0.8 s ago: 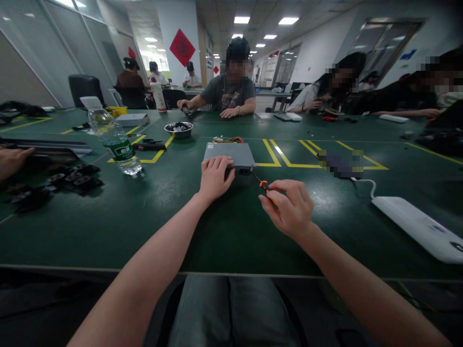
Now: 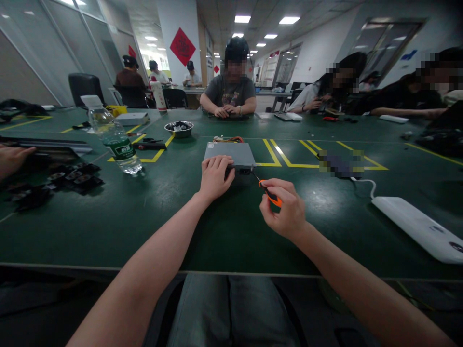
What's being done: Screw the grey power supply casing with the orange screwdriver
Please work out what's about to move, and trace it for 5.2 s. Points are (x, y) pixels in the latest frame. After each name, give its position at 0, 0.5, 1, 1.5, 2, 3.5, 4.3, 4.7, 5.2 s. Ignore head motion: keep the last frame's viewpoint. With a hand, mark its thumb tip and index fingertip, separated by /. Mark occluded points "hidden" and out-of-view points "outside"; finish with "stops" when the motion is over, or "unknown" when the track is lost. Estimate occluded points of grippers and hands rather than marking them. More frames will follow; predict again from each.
right hand: (263, 198)/(265, 191) (264, 198)/(269, 190) (264, 201)/(266, 199) (268, 195)/(270, 187) (265, 195)/(265, 189) (266, 194)/(270, 188) (267, 195)/(267, 193) (265, 197)/(268, 191) (269, 191)/(276, 184)

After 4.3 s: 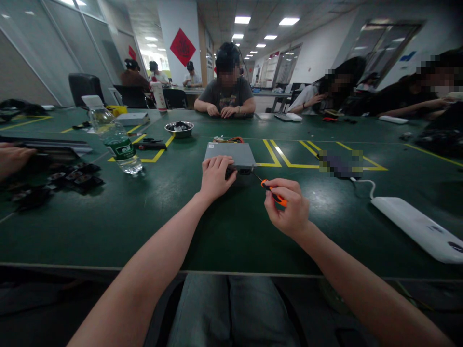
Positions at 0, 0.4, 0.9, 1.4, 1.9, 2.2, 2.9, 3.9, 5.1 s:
orange and black screwdriver: (271, 189) (271, 190) (274, 188) (274, 187) (270, 188) (267, 191) (252, 192) stops
right hand: (267, 196)/(268, 193) (265, 197)/(269, 191) (270, 191)/(276, 185) (267, 192)/(276, 187) (266, 193)/(266, 189) (263, 197)/(260, 196) (253, 203)/(248, 203) (249, 203)/(245, 203) (248, 204)/(244, 204)

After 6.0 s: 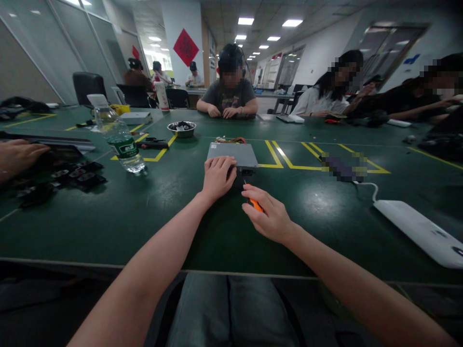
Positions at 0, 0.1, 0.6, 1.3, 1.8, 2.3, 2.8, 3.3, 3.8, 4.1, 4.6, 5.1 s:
orange and black screwdriver: (251, 198) (252, 195) (253, 193) (256, 191) (256, 191) (258, 190) (258, 191) (277, 190) (276, 189) (269, 191) (271, 193) (271, 189)
right hand: (249, 209)/(242, 210) (251, 207)/(244, 207) (249, 206)/(246, 204) (254, 202)/(251, 198) (256, 204)/(250, 201) (256, 201)/(251, 198) (257, 202)/(251, 200) (277, 195)/(275, 191) (274, 195)/(272, 191) (263, 202)/(262, 201) (264, 198)/(267, 196) (265, 200)/(264, 197)

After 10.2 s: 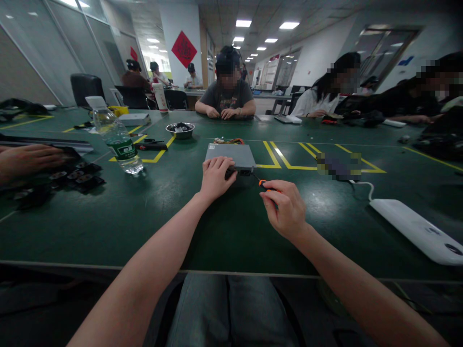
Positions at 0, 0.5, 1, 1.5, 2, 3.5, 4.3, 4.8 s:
orange and black screwdriver: (268, 190) (266, 190) (264, 190) (258, 196) (256, 194) stops
right hand: (264, 196)/(263, 195) (265, 198)/(263, 192) (261, 200)/(256, 198) (254, 204)/(251, 205) (251, 203)/(246, 203) (250, 204)/(243, 203) (253, 206)/(247, 204) (249, 205)/(246, 205)

